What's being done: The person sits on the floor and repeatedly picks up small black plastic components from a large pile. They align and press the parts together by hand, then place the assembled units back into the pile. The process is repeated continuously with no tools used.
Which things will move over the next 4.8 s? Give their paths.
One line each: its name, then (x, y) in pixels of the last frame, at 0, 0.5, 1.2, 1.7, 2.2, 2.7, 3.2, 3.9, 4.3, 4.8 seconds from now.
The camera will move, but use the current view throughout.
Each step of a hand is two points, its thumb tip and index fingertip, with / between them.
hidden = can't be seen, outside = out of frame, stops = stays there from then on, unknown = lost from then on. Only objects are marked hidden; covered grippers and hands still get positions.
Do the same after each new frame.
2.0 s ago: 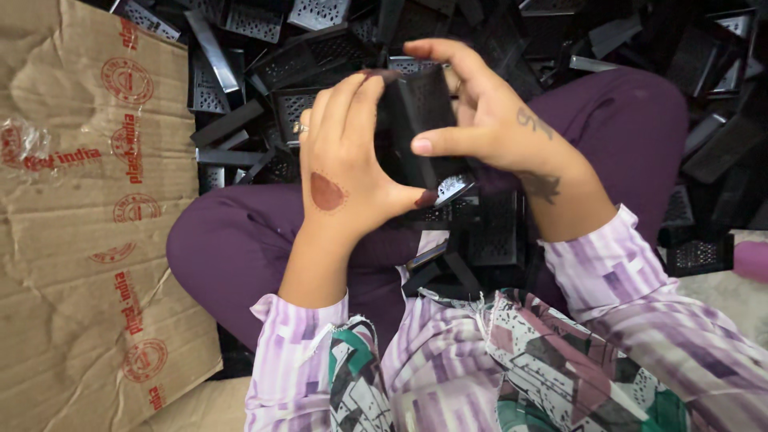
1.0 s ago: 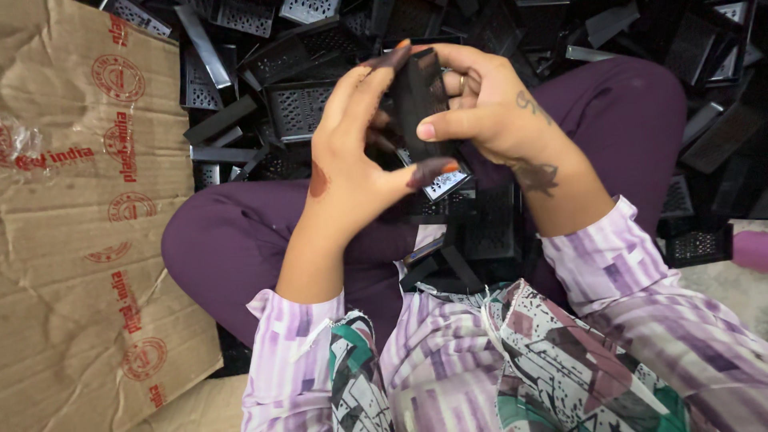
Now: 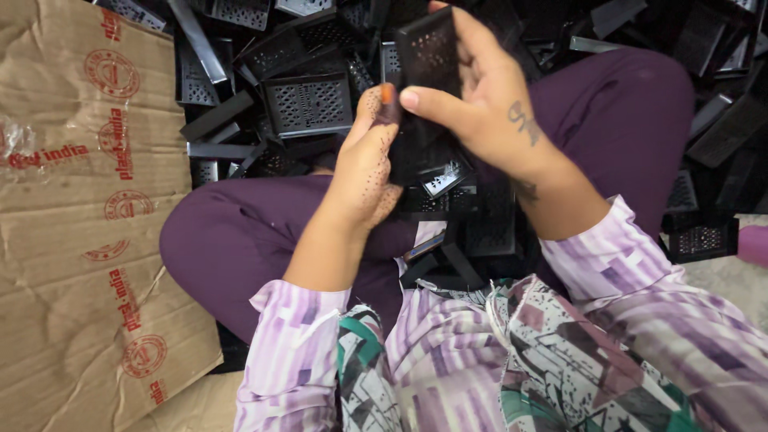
black perforated plastic tray: (430, 60) (395, 111) (388, 96) (388, 104) (414, 107) (421, 68) (410, 68) (383, 85) (392, 82) (411, 69)
black perforated plastic tray: (418, 144) (373, 111) (368, 95) (371, 104) (404, 110) (417, 73) (406, 71) (365, 87) (380, 82) (405, 72)
left hand: (387, 126)/(397, 84) (380, 107)/(385, 76) (334, 123)/(354, 66) (326, 104)/(360, 58) (391, 87)/(399, 64) (394, 82)/(415, 75) (380, 80)/(395, 77) (421, 119)/(351, 42) (417, 118)/(358, 28) (390, 77)/(365, 38)
right hand: (410, 101)/(431, 10) (388, 132)/(396, 53) (394, 134)/(407, 51) (400, 121)/(389, 57) (407, 102)/(397, 91) (427, 71)/(447, 108) (412, 66)/(417, 75) (423, 76)/(389, 30) (414, 112)/(379, 61) (411, 114)/(397, 79)

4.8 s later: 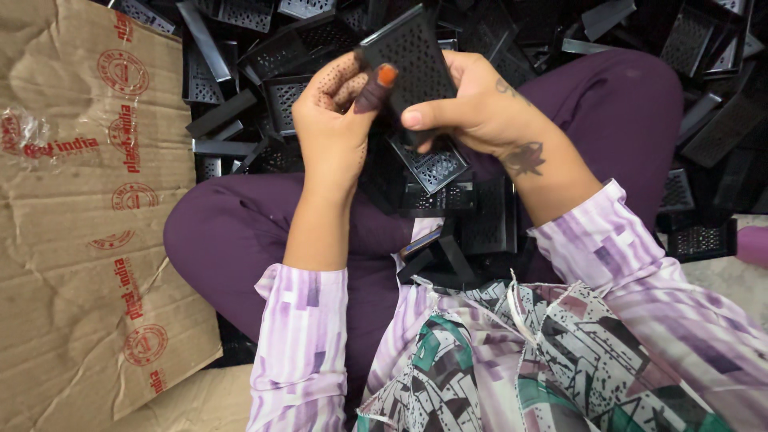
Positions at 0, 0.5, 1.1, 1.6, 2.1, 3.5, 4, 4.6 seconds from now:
black perforated plastic tray: (410, 72) (398, 76) (412, 35) hidden hidden hidden hidden hidden
black perforated plastic tray: (404, 76) (387, 80) (404, 39) hidden hidden hidden hidden hidden
black perforated plastic tray: (430, 161) (430, 161) (430, 161) (414, 141) (425, 130) hidden hidden hidden
black plastic case half: hidden hidden hidden (364, 173) (368, 135) (373, 116) (384, 115) (396, 131)
black plastic case half: hidden hidden hidden hidden hidden (384, 26) (400, 112) (409, 128)
left hand: (390, 80)/(366, 43) (443, 129)/(340, 27) (386, 93)/(364, 48) outside (367, 102)/(367, 96) (337, 71)/(342, 56) (362, 56)/(409, 76) (383, 72)/(414, 82)
right hand: (410, 115)/(397, 82) (417, 103)/(381, 75) (410, 50)/(402, 28) (410, 116)/(421, 109) (410, 75)/(417, 60) outside (409, 178)/(389, 52) (417, 179)/(395, 75)

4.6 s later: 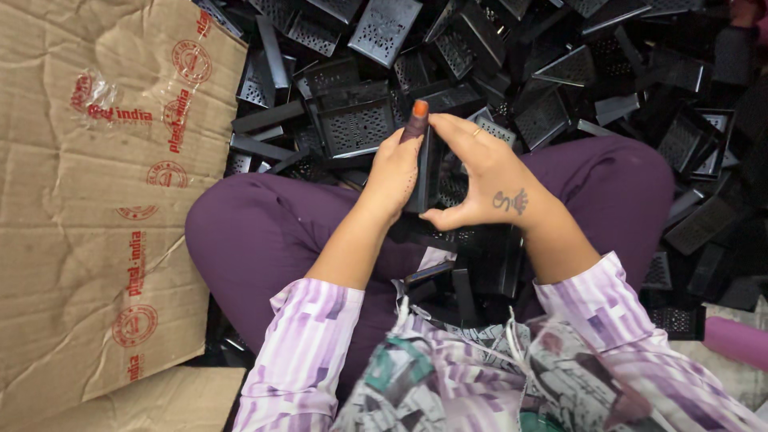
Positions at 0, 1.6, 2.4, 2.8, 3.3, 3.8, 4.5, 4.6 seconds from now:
black plastic case half: (418, 168) outside hidden hidden hidden hidden hidden hidden
black plastic case half: (431, 168) outside hidden hidden hidden hidden hidden hidden
black plastic case half: hidden hidden (537, 57) (598, 22) (630, 35) (624, 45) (652, 63) (644, 64)
left hand: (417, 114)/(440, 129) outside (370, 138)/(328, 62) (460, 194)/(473, 127) outside outside outside outside
right hand: (431, 215)/(432, 120) (442, 132)/(482, 76) (571, 46)/(570, 23) (664, 42)/outside (661, 54)/(624, 18) (639, 67)/(623, 31) (673, 99)/(646, 48) (664, 99)/(638, 51)

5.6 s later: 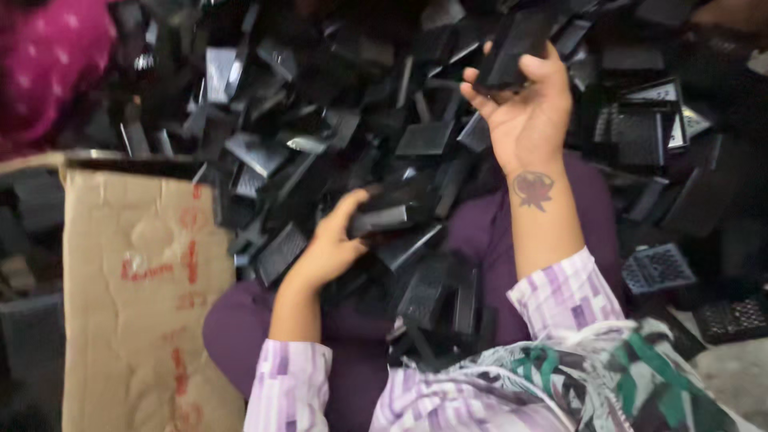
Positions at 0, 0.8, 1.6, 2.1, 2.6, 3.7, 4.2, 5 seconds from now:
black plastic case half: (514, 52) (436, 106) (493, 63) (393, 157) (378, 184) (396, 181) (404, 180) hidden
black plastic case half: hidden hidden (398, 183) (375, 173) (371, 180) (384, 184) (396, 182) hidden
left hand: (371, 236)/(369, 190) (457, 261)/(423, 191) (404, 188)/(384, 165) (376, 164)/(374, 168) (374, 179)/(349, 158) (396, 219)/(373, 162) (395, 193)/(379, 166) unknown
right hand: (530, 66)/(517, 34) (436, 137)/(446, 91) (491, 94)/(509, 52) (406, 196)/(408, 133) (394, 218)/(386, 169) (431, 225)/(409, 178) (403, 204)/(395, 162) (476, 94)/(485, 80)

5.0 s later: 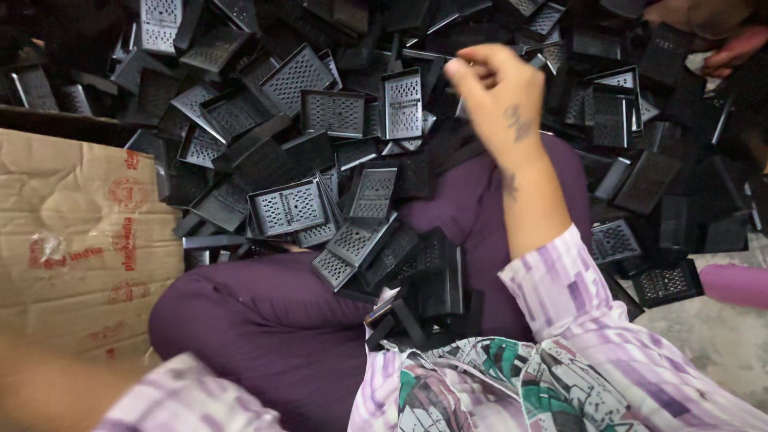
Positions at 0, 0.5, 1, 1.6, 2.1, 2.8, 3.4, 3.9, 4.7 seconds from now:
black plastic case half: hidden hidden (288, 140) (360, 152) (360, 160) (354, 143) (341, 146) hidden hidden
black plastic case half: hidden hidden (373, 146) (385, 131) (373, 157) (365, 143) (348, 151) hidden hidden
black perforated plastic tray: (289, 208) (289, 208) (289, 208) (289, 208) (289, 208) (289, 208) (289, 208) (289, 208) (302, 166)
black plastic case half: hidden hidden hidden hidden hidden hidden hidden (357, 152) (339, 141)
right hand: (448, 70)/(457, 57) (424, 81)/(430, 68) (363, 163)/(373, 123) (422, 132)/(404, 114) (389, 196)/(376, 122) (385, 199)/(370, 125) (380, 172)/(390, 158) (347, 177)/(364, 164) (366, 167)/(370, 145)

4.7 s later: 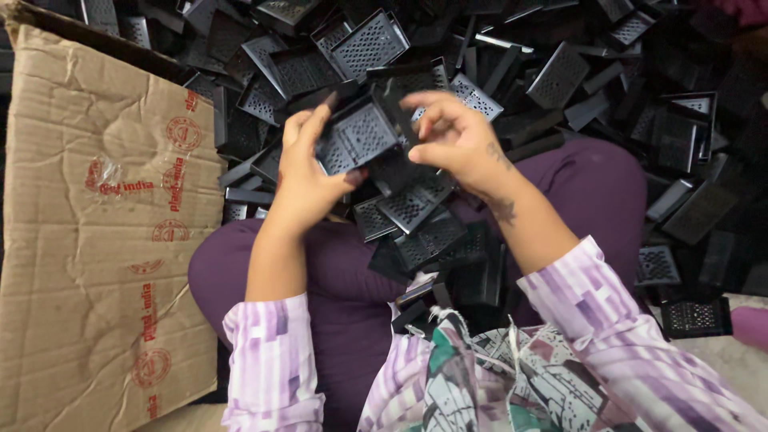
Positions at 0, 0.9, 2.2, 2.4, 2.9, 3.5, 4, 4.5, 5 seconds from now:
black perforated plastic tray: (355, 136) (365, 138) (391, 131) (407, 128) (321, 108) hidden hidden hidden hidden
black plastic case half: (396, 118) (382, 138) (409, 131) (417, 128) (328, 105) hidden hidden hidden hidden
black perforated plastic tray: hidden hidden hidden hidden (408, 146) (397, 171) (456, 75) (371, 154) (387, 157)
black plastic case half: hidden hidden hidden hidden hidden (363, 206) (361, 150) (346, 149) (368, 154)
left hand: (362, 176)/(328, 103) (398, 177)/(368, 113) (393, 162)/(374, 116) (380, 148)/(370, 114) (271, 145)/(256, 120) (211, 179)/(166, 155) (376, 203)/(361, 164) (305, 156)/(359, 128) (354, 182)/(372, 126)
right hand: (418, 149)/(426, 127) (409, 199)/(394, 139) (418, 162)/(425, 103) (419, 147)/(432, 92) (414, 153)/(417, 103) (418, 171)/(428, 153) (460, 93)/(459, 57) (381, 197)/(372, 142) (399, 206)/(395, 140)

